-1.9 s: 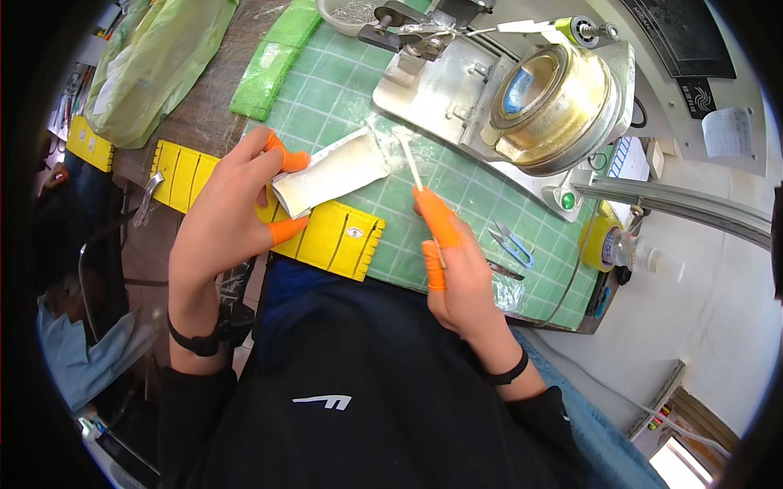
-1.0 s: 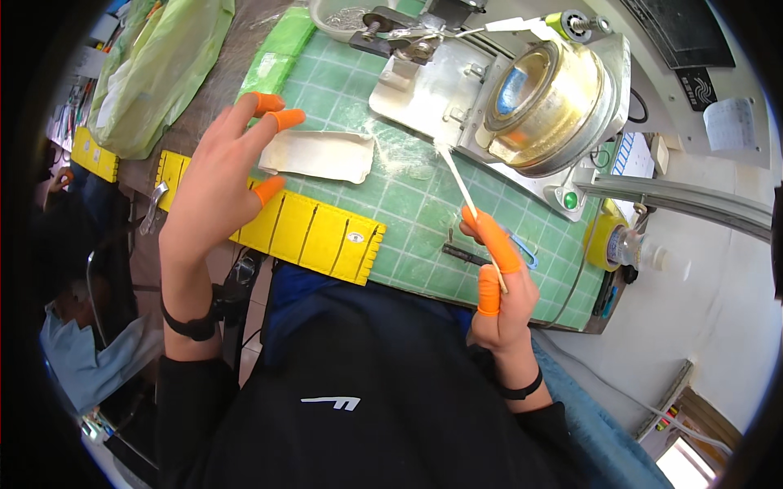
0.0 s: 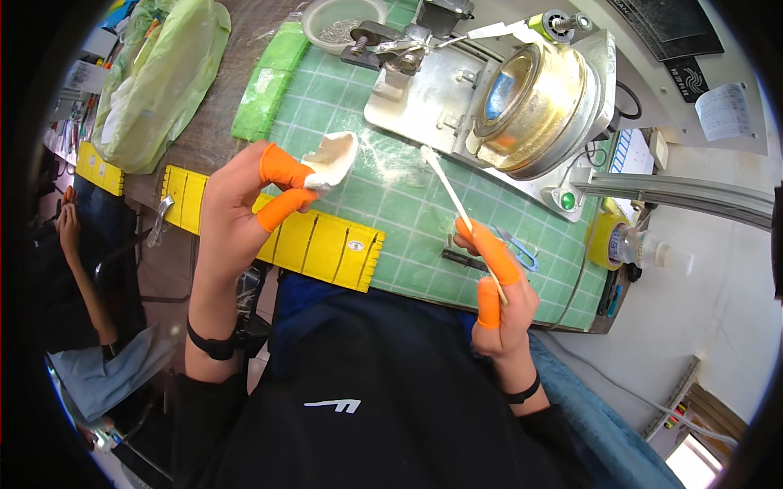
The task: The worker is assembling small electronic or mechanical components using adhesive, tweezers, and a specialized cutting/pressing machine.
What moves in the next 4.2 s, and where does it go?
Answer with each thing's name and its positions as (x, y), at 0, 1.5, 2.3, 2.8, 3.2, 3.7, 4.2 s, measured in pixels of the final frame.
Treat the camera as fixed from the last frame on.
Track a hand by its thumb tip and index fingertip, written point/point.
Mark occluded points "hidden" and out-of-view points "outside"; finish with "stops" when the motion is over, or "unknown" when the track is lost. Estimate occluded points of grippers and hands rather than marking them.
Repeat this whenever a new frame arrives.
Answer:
folded white paper tray: (330, 160) (366, 174) (365, 172) (365, 173) (374, 176) stops
long cotton swab: (467, 222) (418, 185) (408, 184) (389, 154) (430, 175) (446, 184) (440, 189)
left hand: (309, 199)/(302, 186) (353, 227)/(334, 186) (356, 224)/(332, 188) (357, 226)/(331, 190) (363, 231)/(339, 193) stops
right hand: (477, 274)/(479, 231) (424, 243)/(428, 206) (422, 251)/(426, 211) (409, 230)/(400, 177) (436, 242)/(438, 194) (459, 243)/(453, 196) (452, 236)/(446, 190)

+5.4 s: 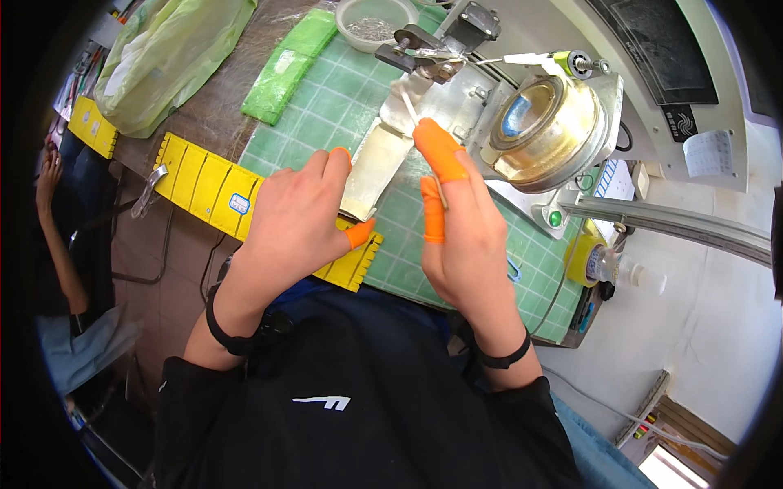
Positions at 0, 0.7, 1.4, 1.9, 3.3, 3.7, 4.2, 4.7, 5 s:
folded white paper tray: (374, 169) (376, 169) (374, 169) (368, 166) (358, 158) (359, 164) (354, 161) (348, 159) (371, 170)
long cotton swab: (417, 126) (445, 144) (419, 180) (417, 167) (474, 218) (482, 225) (490, 252) (450, 251) (468, 259)
left hand: (359, 221)/(337, 177) (361, 224)/(339, 178) (361, 221)/(340, 175) (346, 218)/(332, 171) (323, 185)/(326, 171) (322, 192)/(327, 179) (316, 205)/(333, 190) (324, 218)/(337, 206) (319, 224)/(328, 211)
right hand: (429, 187)/(430, 144) (450, 195)/(452, 151) (418, 231)/(427, 186) (433, 210)/(427, 166) (488, 262)/(489, 222) (502, 270)/(498, 231) (519, 315)/(507, 269) (470, 301)/(466, 260) (494, 317)/(488, 272)

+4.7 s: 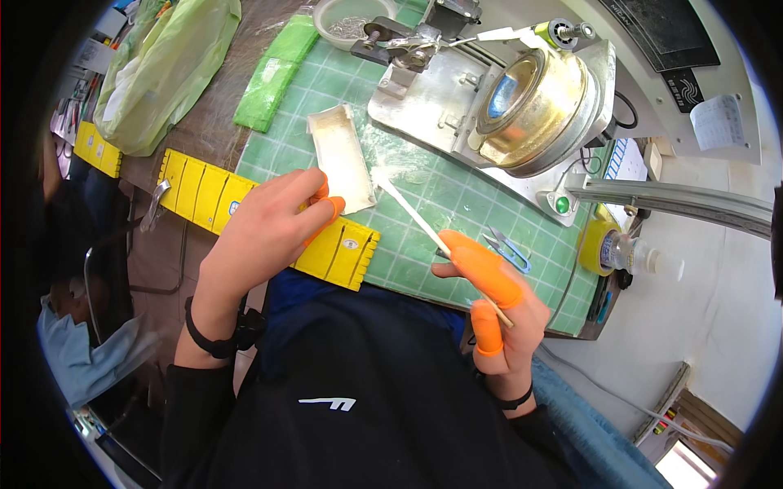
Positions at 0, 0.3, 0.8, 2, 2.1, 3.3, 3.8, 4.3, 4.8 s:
folded white paper tray: (341, 159) (362, 168) (424, 113) (433, 97) (433, 97) (430, 100) stops
long cotton swab: (443, 246) (460, 253) (484, 231) (432, 165) (434, 168) (448, 179) (460, 213) (467, 224) (457, 213)
left hand: (322, 219)/(333, 206) (313, 225)/(321, 212) (365, 151)/(382, 141) (381, 134)/(392, 121) (381, 133)/(393, 121) (380, 133)/(393, 111) (366, 140)/(379, 118) (397, 152)/(399, 139) (315, 126)/(318, 110)
right hand: (466, 297)/(459, 254) (490, 314)/(482, 266) (495, 293)/(503, 245) (432, 206)/(435, 155) (432, 213)/(435, 161) (456, 230)/(450, 187) (480, 259)/(470, 220) (486, 268)/(479, 234) (486, 265)/(471, 224)

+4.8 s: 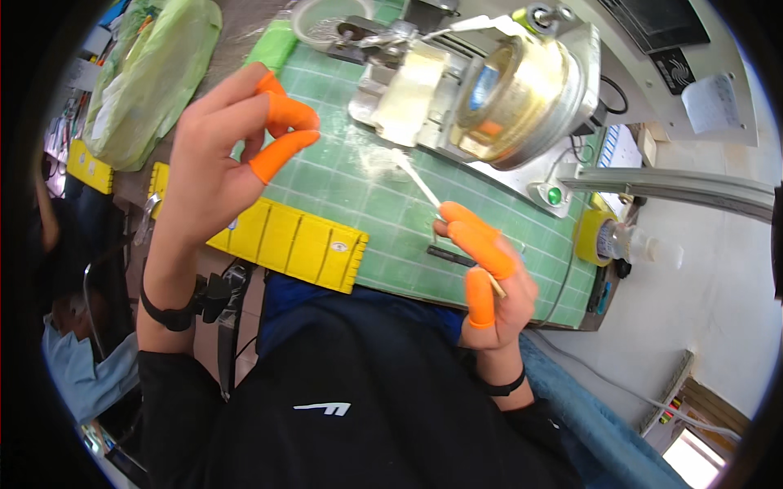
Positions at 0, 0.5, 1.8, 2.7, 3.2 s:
long cotton swab: (447, 215) (441, 167) (398, 180) stops
left hand: (298, 136)/(299, 120) (95, 73)/(95, 70) (105, 222)/(96, 222) (116, 291)/(97, 277) (84, 229)/(64, 225)
right hand: (478, 267)/(461, 226) (459, 228)/(451, 189) (360, 281)/(341, 257) (235, 364)/(197, 338) outside

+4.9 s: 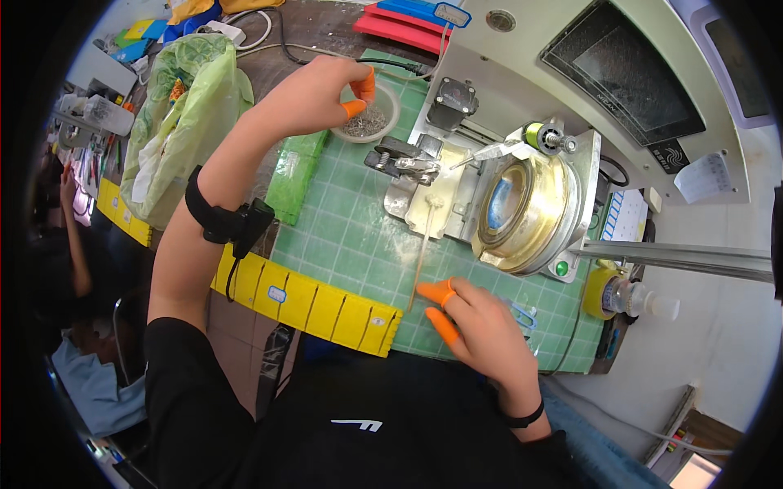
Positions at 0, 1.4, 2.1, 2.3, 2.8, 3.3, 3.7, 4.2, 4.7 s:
left hand: (358, 102)/(360, 93) (362, 95)/(370, 93) (356, 97)/(363, 89) (360, 98)/(364, 89) (355, 120)/(363, 105) (372, 118)/(380, 99) (354, 110)/(355, 98) (362, 94)/(369, 83) (364, 94)/(378, 82)
right hand: (436, 318)/(432, 295) (416, 301)/(417, 258) (424, 287)/(437, 245) (430, 295)/(441, 253) (435, 294)/(438, 256) (453, 294)/(450, 265) (441, 298)/(438, 271) (442, 306)/(441, 279) (438, 305)/(439, 280)

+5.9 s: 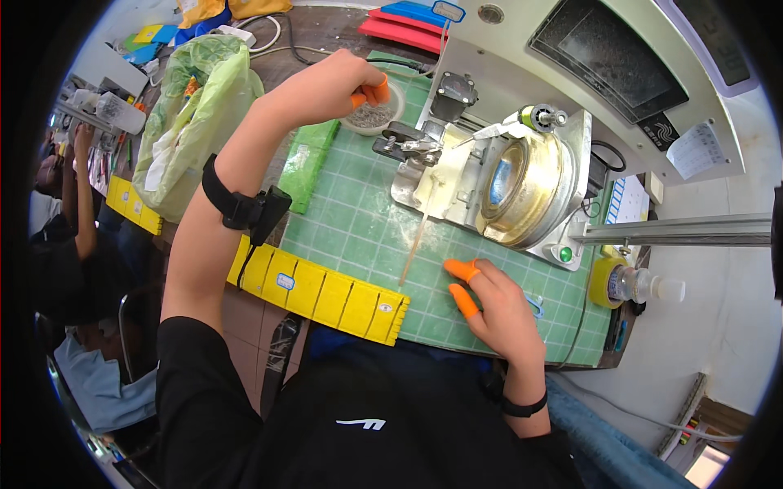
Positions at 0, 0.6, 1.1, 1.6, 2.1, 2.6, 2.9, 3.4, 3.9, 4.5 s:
tiny metal component: hidden (377, 271) (412, 199) (443, 137) (443, 146) (447, 151) (445, 152) stops
left hand: (358, 96)/(375, 94) (363, 282)/(359, 242) (365, 276)/(383, 274) (424, 134)/(432, 123) (423, 143)/(427, 129) (424, 163)/(424, 145) (444, 166)/(446, 146) (422, 180)/(423, 156) (396, 184)/(427, 160) (405, 163)/(427, 153)
right hand: (456, 292)/(455, 271) (386, 284)/(396, 263) (408, 285)/(400, 272) (458, 180)/(457, 152) (451, 176)/(451, 165) (452, 172)/(453, 161) (466, 178)/(465, 164) (449, 173)/(461, 161) (441, 164)/(453, 159) (463, 164)/(459, 154)

